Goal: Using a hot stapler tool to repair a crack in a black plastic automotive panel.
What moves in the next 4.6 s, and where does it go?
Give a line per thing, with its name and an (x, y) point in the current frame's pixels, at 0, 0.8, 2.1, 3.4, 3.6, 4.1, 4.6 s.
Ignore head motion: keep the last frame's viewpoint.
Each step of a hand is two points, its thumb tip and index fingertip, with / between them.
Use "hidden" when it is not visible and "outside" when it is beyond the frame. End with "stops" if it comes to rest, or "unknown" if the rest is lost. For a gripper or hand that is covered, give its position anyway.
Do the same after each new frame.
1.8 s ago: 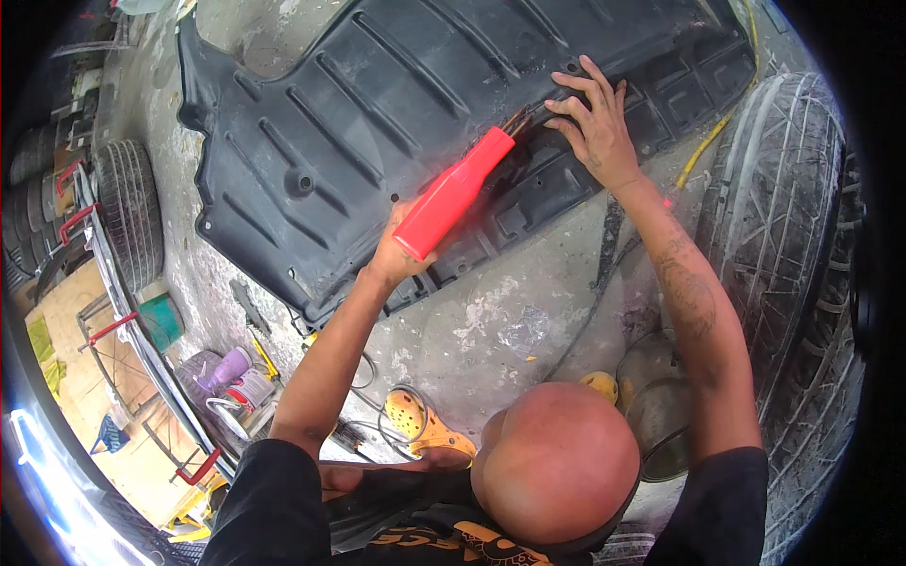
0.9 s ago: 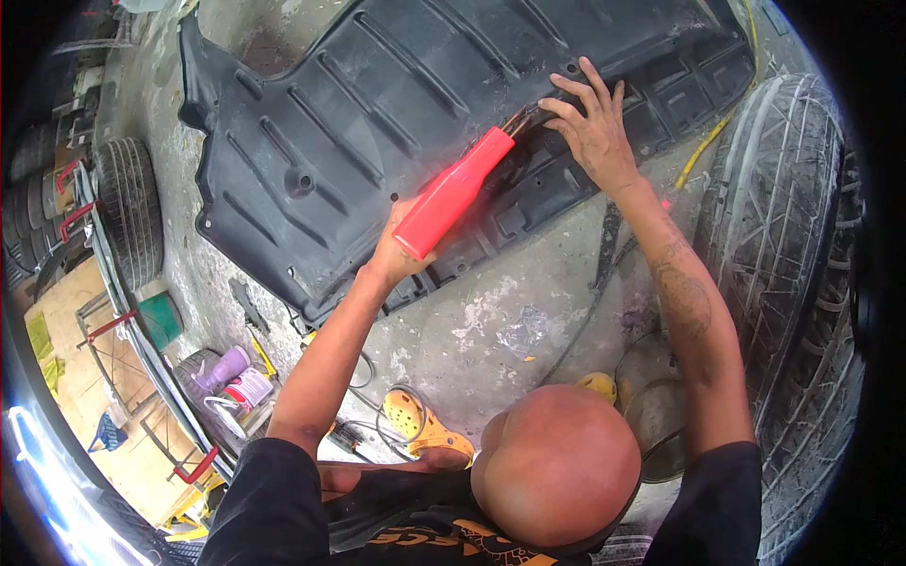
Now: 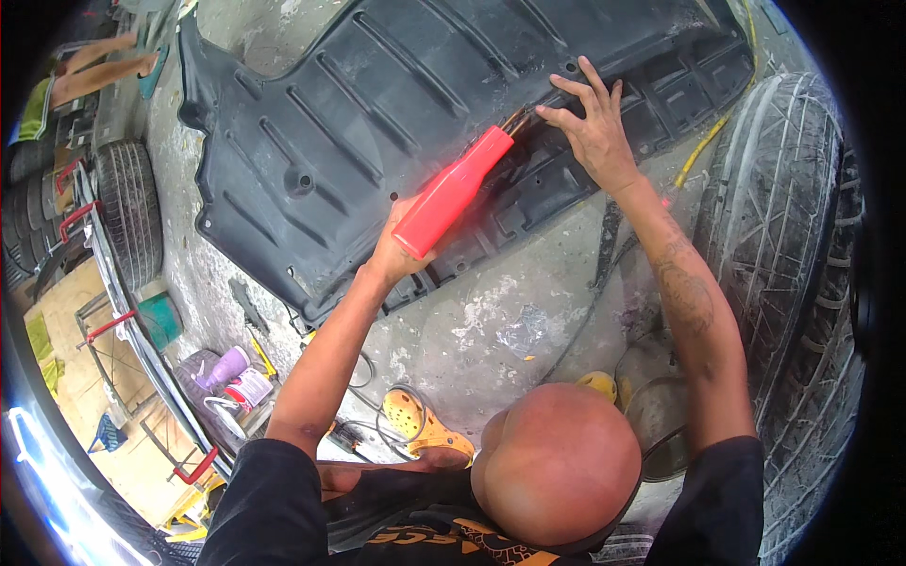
right hand: (559, 118)/(542, 107) (553, 117)/(556, 99) (552, 115)/(560, 101) (550, 116)/(543, 91) (550, 116)/(540, 90) stops

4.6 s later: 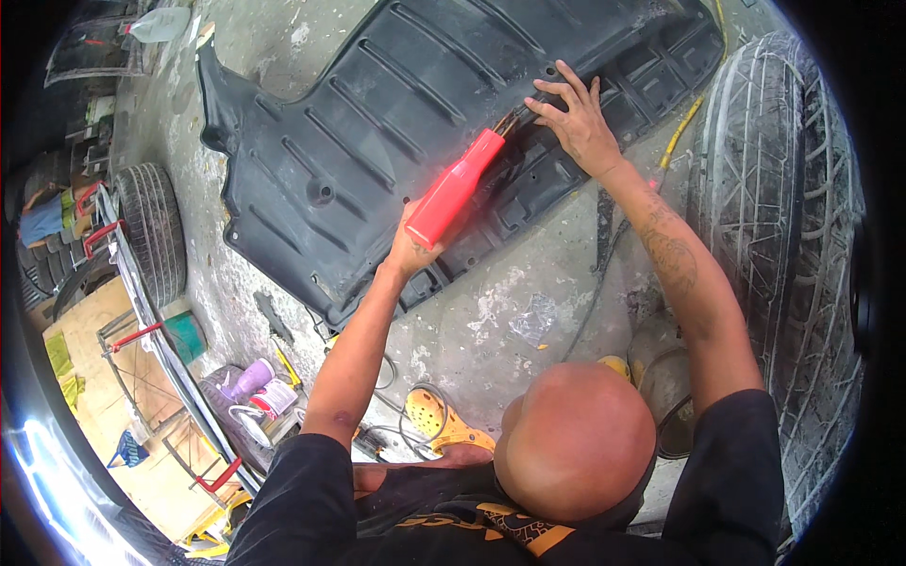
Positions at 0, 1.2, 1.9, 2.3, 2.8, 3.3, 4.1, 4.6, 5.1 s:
red hot stapler gun: (452, 190) (423, 239) (293, 456) (296, 445) (306, 447) (308, 446) (312, 453) (316, 466) (315, 469)
small metal staple: hidden hidden hidden hidden hidden hidden hidden (368, 375) (369, 397)
left hand: (456, 224)/(457, 208) (424, 271)/(426, 255) (294, 474)/(285, 454) (302, 462)/(295, 444) (308, 466)/(299, 453) (316, 471)/(306, 444) (319, 477)/(307, 451) (317, 483)/(306, 457) (315, 482)/(306, 461)
right hand: (538, 122)/(525, 101) (539, 119)/(525, 101) (523, 120)/(515, 98) (501, 354)/(488, 346) (499, 343)/(497, 338) (457, 343)/(452, 330) (396, 364)/(398, 351) (374, 378)/(374, 358) (370, 398)/(370, 389)

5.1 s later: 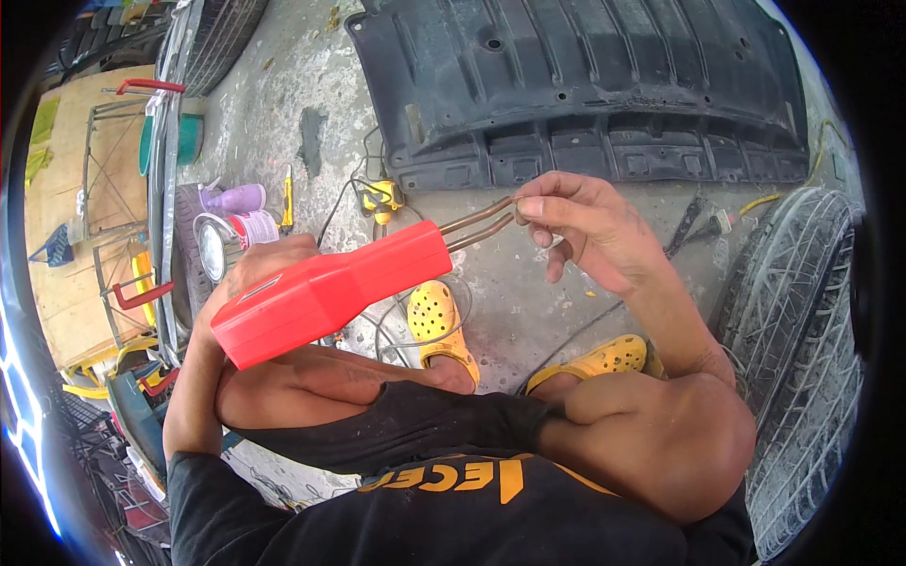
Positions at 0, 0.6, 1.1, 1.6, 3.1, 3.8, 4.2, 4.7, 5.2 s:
red hot stapler gun: (328, 293) (306, 293) (285, 299) hidden hidden hidden hidden (277, 272) (278, 273)
small metal staple: (515, 207) (513, 226) (499, 247) (484, 262) (505, 240) (498, 244) (488, 236) (503, 221) (497, 234)
right hand: (532, 203)/(512, 203) (528, 224)/(515, 217) (514, 247)/(525, 240) (498, 255)/(505, 254) (513, 249)/(525, 237) (513, 252)/(522, 238) (509, 249)/(516, 234) (518, 238)/(521, 224) (511, 244)/(525, 234)

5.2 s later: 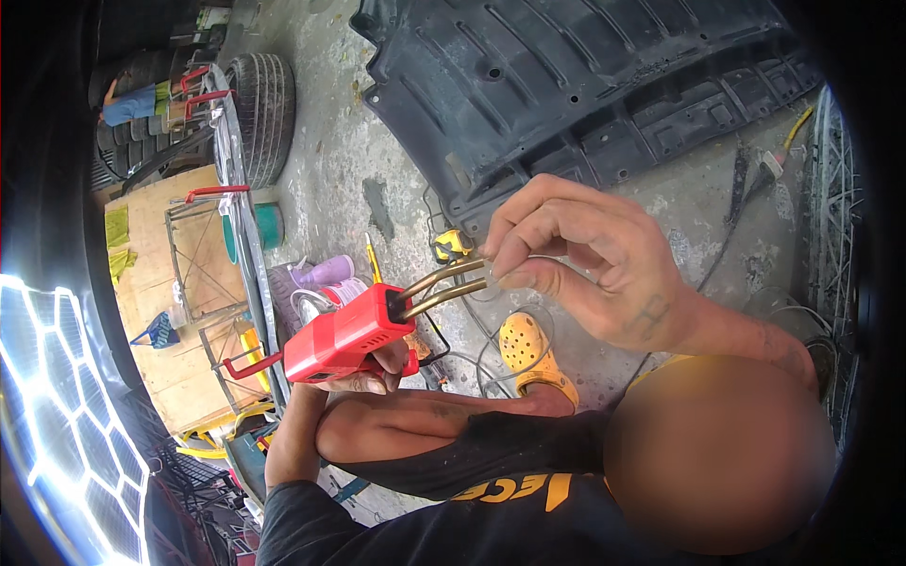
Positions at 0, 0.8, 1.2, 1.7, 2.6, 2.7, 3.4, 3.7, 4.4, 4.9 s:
red hot stapler gun: (350, 334) (349, 350) (350, 353) (364, 347) (518, 205) (521, 201) (594, 95) (586, 99) (630, 89) (627, 94)
small metal staple: (490, 272) (494, 276) (489, 269) (511, 253) (594, 132) (593, 130) (659, 49) (650, 52) (691, 57) (688, 58)
left hand: (381, 396)/(385, 369) (378, 379)/(386, 354) (387, 356)/(398, 335) (384, 353)/(387, 326) (522, 240)/(524, 206) (527, 237)/(528, 204) (604, 135)/(603, 120) (591, 132)/(593, 119) (630, 122)/(631, 107) (625, 129)/(627, 110)
right hand: (508, 277)/(513, 266) (517, 281)/(516, 273) (513, 279)/(508, 268) (528, 239)/(507, 219) (713, 75)/(722, 59) (710, 73)/(718, 53) (691, 75)/(695, 38) stops

